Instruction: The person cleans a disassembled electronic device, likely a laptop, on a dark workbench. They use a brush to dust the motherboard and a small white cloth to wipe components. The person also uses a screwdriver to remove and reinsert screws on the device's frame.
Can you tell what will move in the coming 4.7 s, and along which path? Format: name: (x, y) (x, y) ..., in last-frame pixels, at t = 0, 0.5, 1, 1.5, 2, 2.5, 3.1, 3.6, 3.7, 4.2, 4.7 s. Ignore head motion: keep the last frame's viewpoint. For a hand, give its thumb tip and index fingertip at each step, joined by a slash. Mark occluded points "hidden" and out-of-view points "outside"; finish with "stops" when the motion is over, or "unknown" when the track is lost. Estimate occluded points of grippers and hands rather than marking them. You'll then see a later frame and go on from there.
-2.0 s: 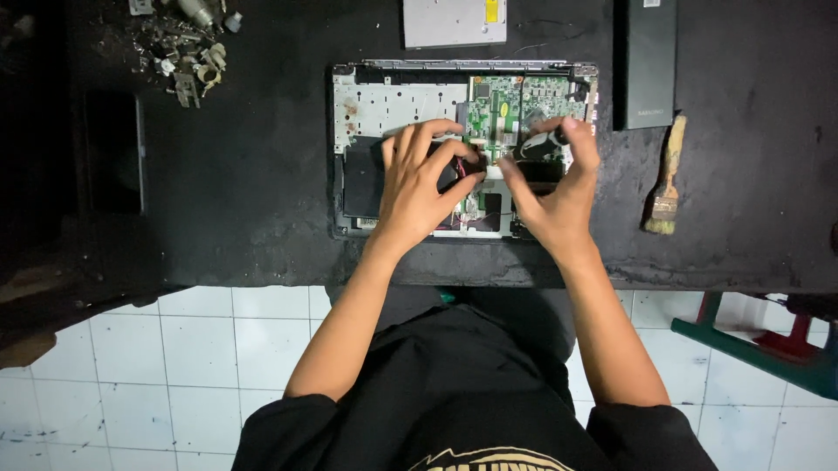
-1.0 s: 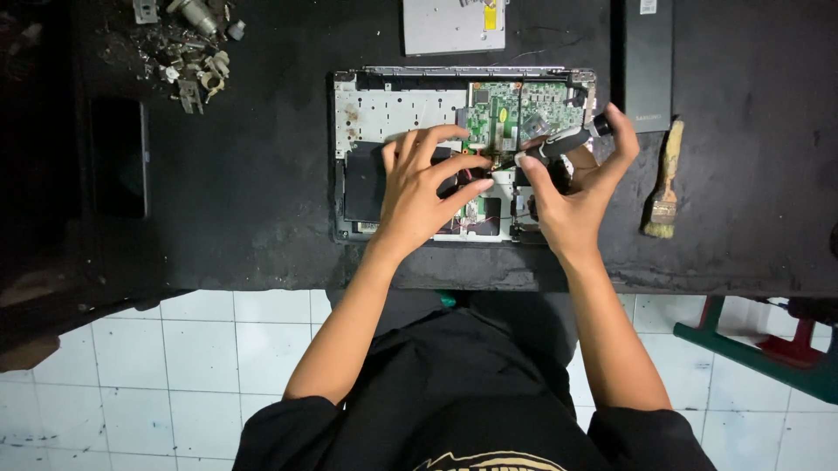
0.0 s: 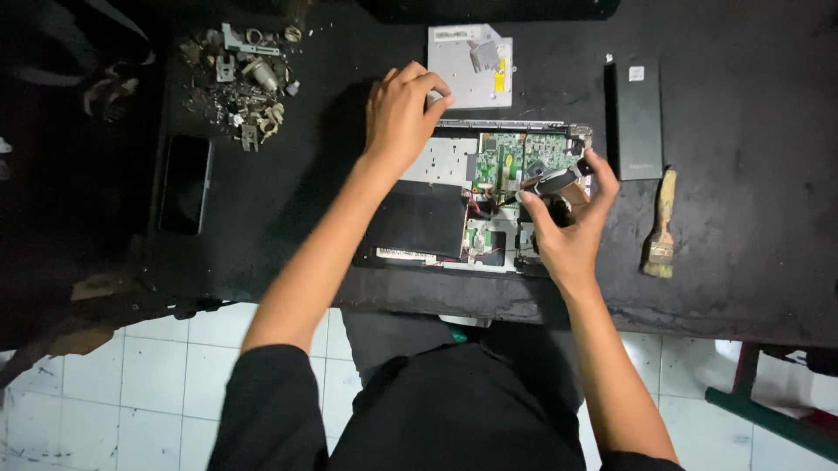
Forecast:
black and silver screwdriver: (550, 183) (550, 184) (551, 183) (592, 181) (518, 93) (510, 99) (493, 116) (488, 118) (496, 112) (503, 106) (503, 107)
left hand: (448, 102)/(445, 96) (438, 88)/(444, 87) (443, 98)/(445, 86) (488, 206)/(489, 169) (490, 212)/(483, 173) (490, 211)/(482, 174) (491, 212)/(478, 182) (490, 212)/(473, 187) (489, 212)/(478, 177) stops
right hand: (528, 191)/(583, 156) (528, 192)/(582, 156) (527, 193)/(584, 155) (561, 176)/(644, 155) (500, 100)/(540, 58) (494, 110)/(528, 68) (480, 122)/(497, 88) (481, 127)/(489, 94) (478, 120)/(502, 83) (485, 116)/(520, 77) (483, 117)/(516, 76)

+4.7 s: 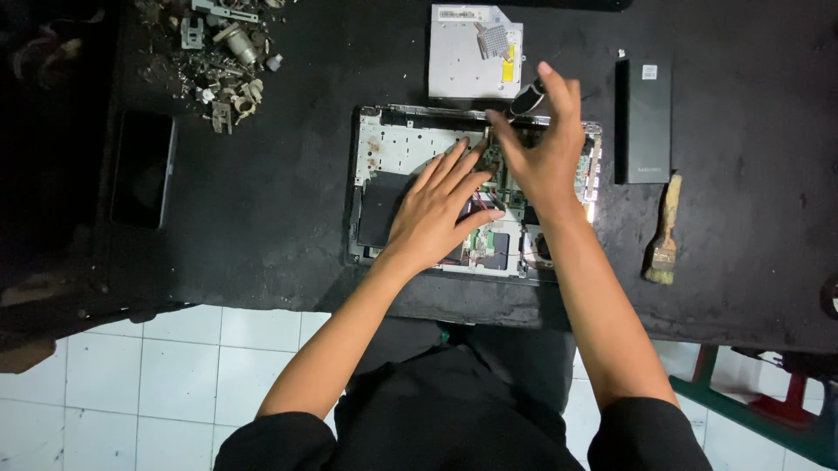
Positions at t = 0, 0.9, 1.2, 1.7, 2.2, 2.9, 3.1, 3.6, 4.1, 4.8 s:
black and silver screwdriver: (524, 102) (527, 103) (527, 103) (533, 98) (559, 91) (577, 96) (574, 97) (577, 95) (593, 92) (717, 100)
left hand: (499, 216)/(488, 178) (501, 217)/(482, 189) (500, 216)/(483, 186) (500, 216)/(485, 183) (493, 186)/(493, 161) (492, 125)/(493, 120) (484, 93)/(485, 87) (469, 74)/(476, 65) (510, 186)/(508, 157) (513, 205)/(521, 165)
right hand: (497, 112)/(545, 69) (511, 123)/(541, 74) (504, 114)/(541, 72) (508, 110)/(555, 67) (530, 98)/(600, 55) (545, 102)/(626, 64) (540, 102)/(620, 63) (542, 102)/(620, 62) (563, 97)/(646, 68) (677, 101)/(798, 65)

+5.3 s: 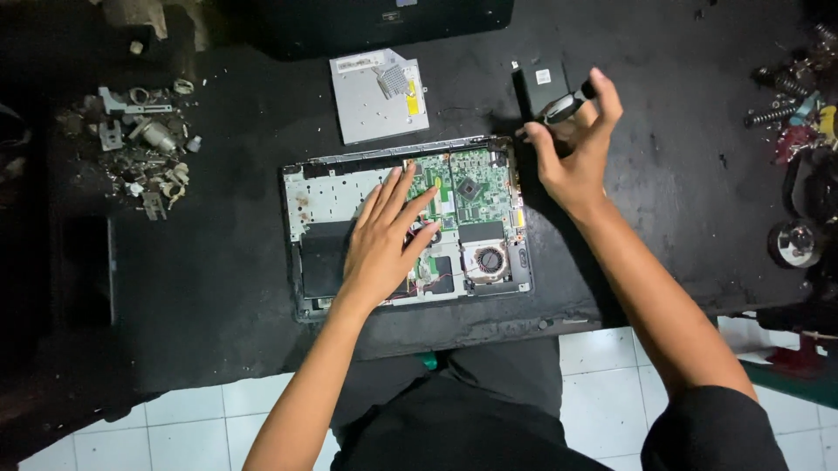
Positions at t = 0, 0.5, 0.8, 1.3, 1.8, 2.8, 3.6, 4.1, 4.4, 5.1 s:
black and silver screwdriver: (560, 109) (544, 115) (533, 122) (538, 121) (546, 113) stops
right hand: (534, 117)/(593, 74) (521, 129)/(563, 89) (519, 135)/(550, 98) (524, 134)/(554, 95) (522, 127)/(574, 84) (529, 123)/(577, 81) stops

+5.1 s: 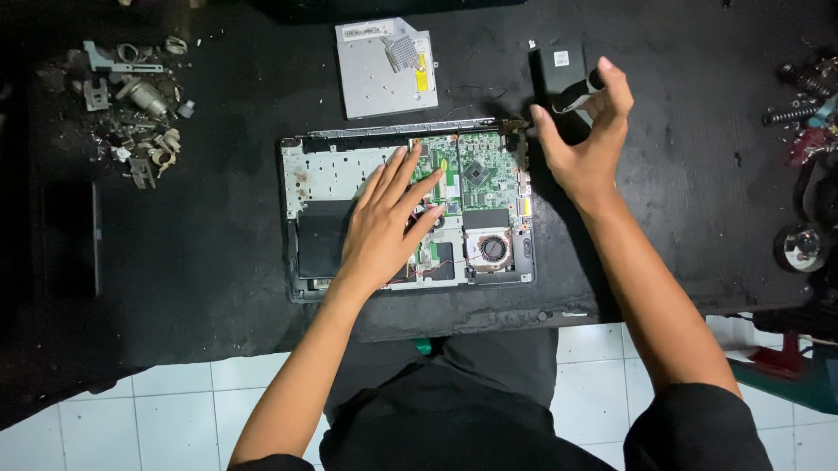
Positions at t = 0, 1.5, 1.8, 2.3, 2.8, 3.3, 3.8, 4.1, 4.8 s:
black and silver screwdriver: (571, 97) (588, 84) (595, 82) (609, 77) (605, 80) (601, 83) (601, 84) (596, 87) (582, 91)
left hand: (441, 210)/(443, 171) (442, 209)/(445, 170) (434, 198)/(439, 166) (539, 135)/(530, 130) (459, 97)/(456, 95) (369, 66)/(370, 60) (366, 64)/(368, 62) (416, 192)/(414, 184) (425, 239)/(410, 238)
right hand: (541, 105)/(605, 60) (555, 93)/(635, 42) (560, 89)/(642, 37) (578, 84)/(653, 32) (576, 84)/(650, 34) (571, 86)/(643, 34) (573, 86)/(643, 36) (577, 86)/(633, 39) (562, 90)/(613, 40)

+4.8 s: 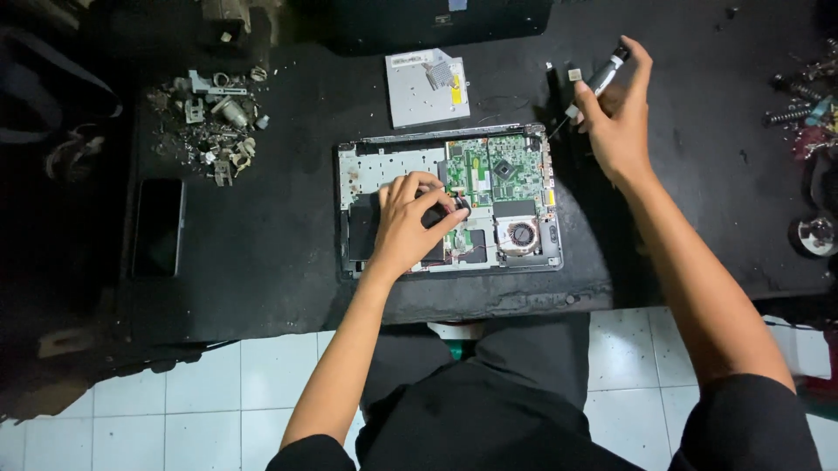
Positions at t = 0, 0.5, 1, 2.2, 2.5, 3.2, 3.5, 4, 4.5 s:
black and silver screwdriver: (596, 84) (580, 197) (569, 212) stops
left hand: (464, 214)/(450, 216) (451, 211)/(440, 213) (456, 224)/(455, 176) (461, 227)/(454, 175) (460, 228)/(453, 176) (461, 228)/(455, 175) (469, 226)/(452, 197) (467, 220)/(442, 213) (468, 214)/(447, 207)
right hand: (579, 86)/(619, 43) (567, 211)/(580, 168) (466, 196)/(479, 191) (461, 195)/(466, 198) (461, 196)/(466, 198) (452, 194)/(461, 196) (488, 152)/(499, 142) (510, 188)/(513, 133) (544, 207)/(561, 188)

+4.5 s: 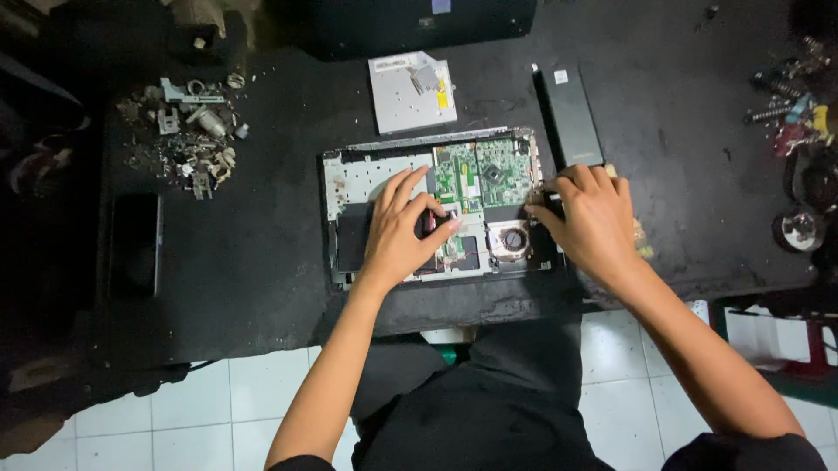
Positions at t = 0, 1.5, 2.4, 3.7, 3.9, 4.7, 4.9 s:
left hand: (460, 223)/(438, 216) (470, 228)/(458, 187) (544, 256)/(535, 220) (528, 229)/(525, 210) stops
right hand: (536, 212)/(552, 192) (548, 221)/(552, 214) (548, 228)/(546, 220) (539, 217)/(539, 209) stops

